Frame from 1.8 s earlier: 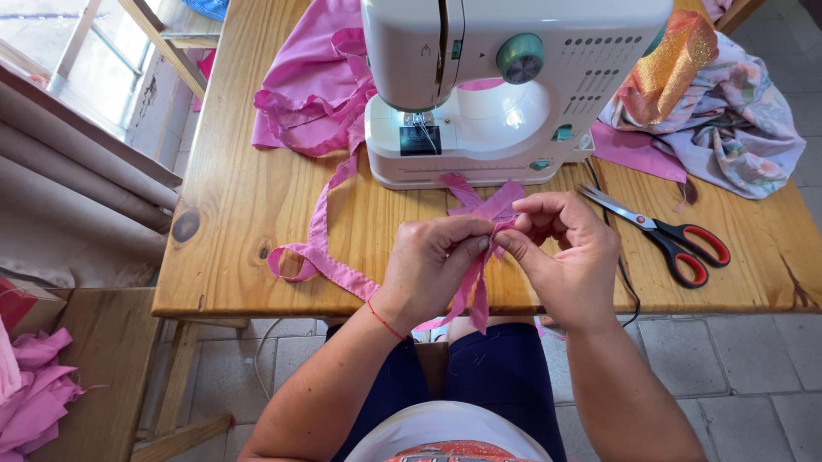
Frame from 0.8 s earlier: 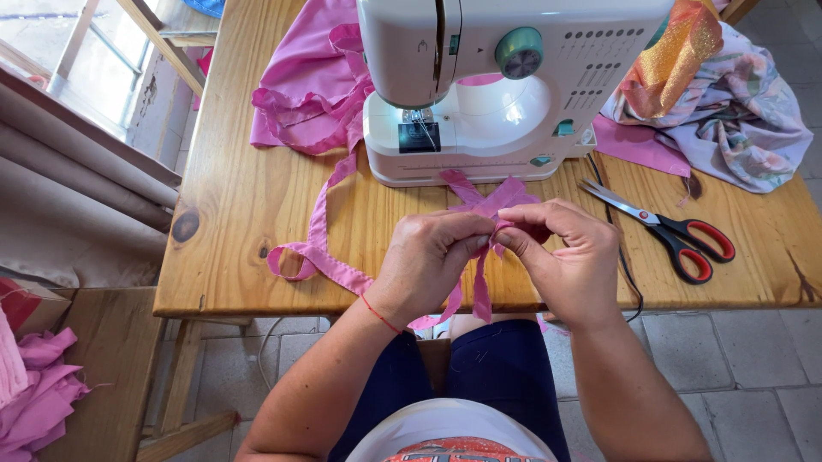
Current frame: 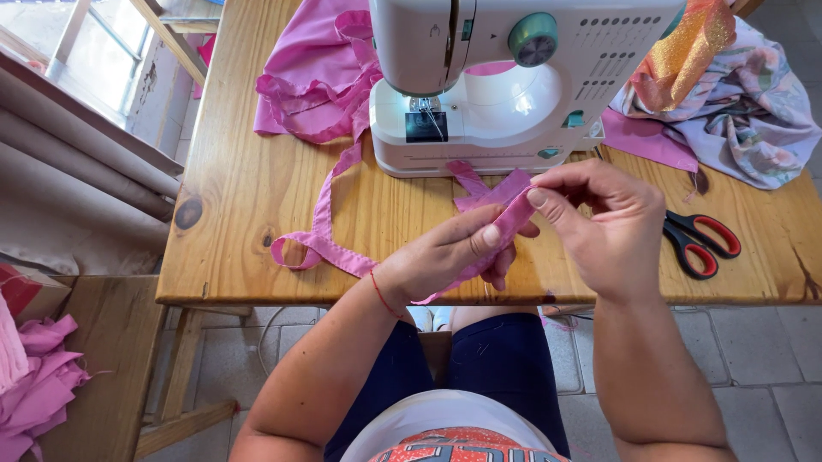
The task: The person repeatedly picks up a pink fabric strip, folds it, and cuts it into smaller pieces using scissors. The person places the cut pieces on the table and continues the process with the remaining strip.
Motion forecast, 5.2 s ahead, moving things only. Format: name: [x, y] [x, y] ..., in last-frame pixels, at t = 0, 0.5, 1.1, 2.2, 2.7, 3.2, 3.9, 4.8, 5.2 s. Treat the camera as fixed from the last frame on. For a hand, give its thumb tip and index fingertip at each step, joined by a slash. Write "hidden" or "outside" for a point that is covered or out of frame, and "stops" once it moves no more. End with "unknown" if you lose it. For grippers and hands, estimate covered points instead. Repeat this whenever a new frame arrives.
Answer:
black and red scissors: [676, 228] [676, 228] [676, 228] [676, 228] [676, 228] [676, 228] [676, 228] [681, 230] [706, 263]
long pink fabric strip: [339, 257] [341, 259] [342, 256] [347, 253] [346, 255] [346, 254] [348, 248] [344, 250] [371, 270]
left hand: [500, 226]/[518, 244] [496, 233]/[511, 241] [473, 235]/[471, 245] [485, 229]/[488, 251] [467, 229]/[465, 243] [469, 233]/[468, 240] [478, 260]/[503, 239] [464, 249]/[491, 230] [447, 239]/[474, 219]
right hand: [529, 187]/[538, 182] [533, 179]/[545, 175] [575, 164]/[585, 160] [576, 170]/[587, 165] [571, 173]/[581, 166] [564, 173]/[574, 166] [547, 180]/[554, 173] [702, 267]/[714, 241] [717, 327]/[716, 275]

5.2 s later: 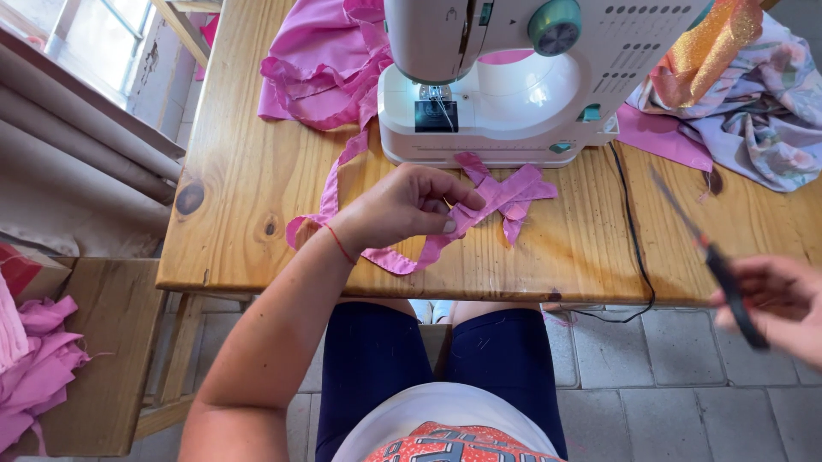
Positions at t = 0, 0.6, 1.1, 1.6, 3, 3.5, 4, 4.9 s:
black and red scissors: [714, 259] [552, 308] [534, 294] [529, 293] [673, 221] [664, 210] stops
long pink fabric strip: [375, 254] [379, 253] [386, 261] [386, 264] [332, 207] [327, 212] [310, 230] [332, 231]
short pink fabric piece: hidden hidden hidden hidden [499, 191] [499, 191] [464, 184] [696, 162]
left hand: [453, 226]/[481, 207] [461, 235]/[491, 220] [471, 254]/[502, 241] [473, 252]/[499, 239] [411, 217]/[453, 225] [418, 204]/[417, 199] [410, 200]/[411, 191] [449, 196]/[459, 197]
right hand: [720, 325]/[722, 273] [607, 367]/[556, 343] [573, 346]/[543, 333] [559, 343]/[537, 328] [701, 258]/[711, 225] [685, 224]/[697, 202] [513, 201]/[519, 197] [724, 178]/[720, 161]

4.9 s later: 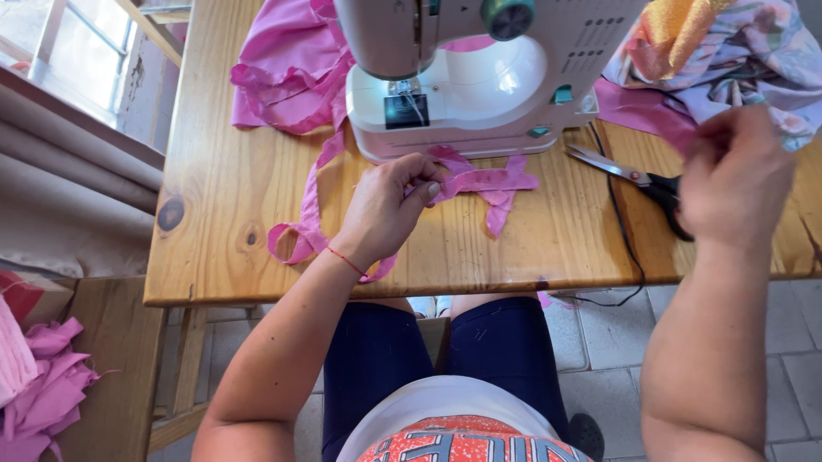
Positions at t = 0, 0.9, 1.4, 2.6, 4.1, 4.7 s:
long pink fabric strip: [312, 236] [313, 239] [309, 233] [304, 235] [346, 226] [343, 225]
short pink fabric piece: [681, 135] [724, 132] stops
narrow pink fabric piece: [482, 181] [462, 199] [442, 199] [437, 251] [395, 158] [395, 158]
left hand: [429, 191]/[439, 191] [429, 201]/[435, 199] [412, 202]/[417, 200] [368, 165]/[392, 101] [472, 228]/[475, 183] [469, 208]/[458, 221]
right hand: [712, 148]/[707, 131] [480, 201]/[469, 193] [474, 184]/[475, 196] [457, 225]/[446, 226] [474, 203]/[485, 205] [474, 205]/[480, 198]

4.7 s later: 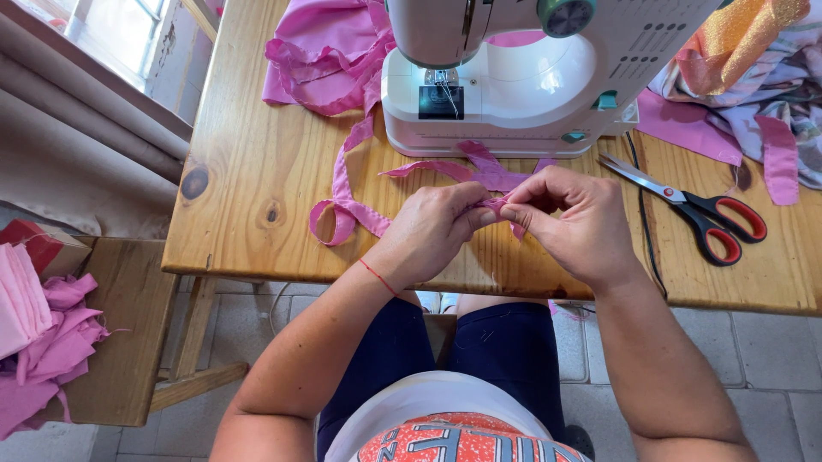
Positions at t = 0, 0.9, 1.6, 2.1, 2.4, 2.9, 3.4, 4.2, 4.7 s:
long pink fabric strip: [365, 216] [366, 214] [332, 229] [356, 200] [372, 197] [355, 217] [357, 215] [366, 210] [363, 210]
short pink fabric piece: [778, 159] [778, 159] [700, 108] [742, 169] [792, 184] [671, 209] hidden hidden hidden
left hand: [494, 212]/[481, 224] [499, 214]/[495, 210] [451, 197]/[449, 211] [471, 175]/[466, 191] [502, 171]/[492, 187] [495, 190]/[484, 208] [498, 197]/[491, 207] [499, 199]/[497, 210] [500, 199]/[499, 208]
right hand: [500, 210]/[508, 204] [503, 207]/[514, 171] [697, 137]/[691, 131] [734, 152]/[741, 150] [807, 157]/[797, 141] [689, 167]/[705, 162] unknown

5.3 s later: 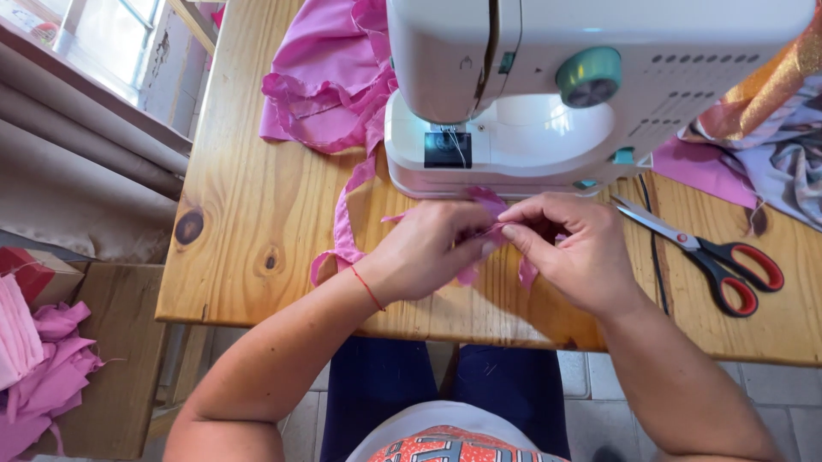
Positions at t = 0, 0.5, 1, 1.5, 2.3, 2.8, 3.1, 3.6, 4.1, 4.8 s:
long pink fabric strip: [347, 250] [396, 274] [395, 248] [413, 232] [390, 252] [387, 270] [388, 271] [373, 267] [380, 263] [384, 273]
pink fabric strap: [321, 103] [377, 9] [366, 5] [387, 116] [339, 206] stops
left hand: [493, 243]/[495, 237] [366, 5]/[362, 25] outside [382, 139]/[394, 109] [550, 223]/[547, 223] [582, 240]/[576, 234] [573, 229]/[568, 223] [517, 263]/[497, 258] [510, 279]/[491, 261] [515, 285]/[514, 279]
right hand: [501, 227]/[503, 226] [517, 265]/[512, 253] [509, 252]/[507, 240] [547, 232]/[546, 224] [557, 229]/[535, 210] [572, 229]/[586, 221] [561, 236]/[574, 220] [723, 239]/[715, 233] [755, 158]/[783, 126] [531, 292]/[528, 239]

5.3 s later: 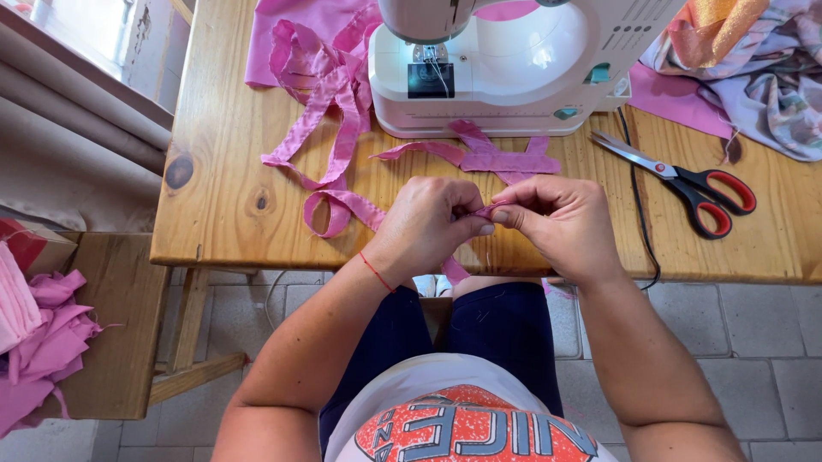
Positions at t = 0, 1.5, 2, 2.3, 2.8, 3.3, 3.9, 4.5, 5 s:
black and red scissors: [677, 176] [677, 176] [677, 176] [677, 176] [686, 178] [751, 205] [529, 290] [514, 285] [512, 284]
long pink fabric strip: [363, 209] [430, 215] [430, 222] [443, 219] [426, 229] [425, 227] [433, 230] [429, 235] [426, 236]
left hand: [487, 226]/[478, 223] [447, 216]/[458, 199] [454, 214]/[479, 192] [456, 220]/[475, 206] [438, 209]/[459, 203] [438, 211]/[468, 199] [459, 221]/[489, 204] [463, 232]/[494, 203] [467, 237]/[494, 207]
right hand: [486, 208]/[494, 201] [540, 169]/[546, 164] [540, 166]/[545, 160] [539, 164]/[545, 159] [701, 185]/[700, 166] [722, 260]/[729, 239] [564, 348]/[534, 328] [527, 331]/[526, 325] [522, 331]/[521, 324]

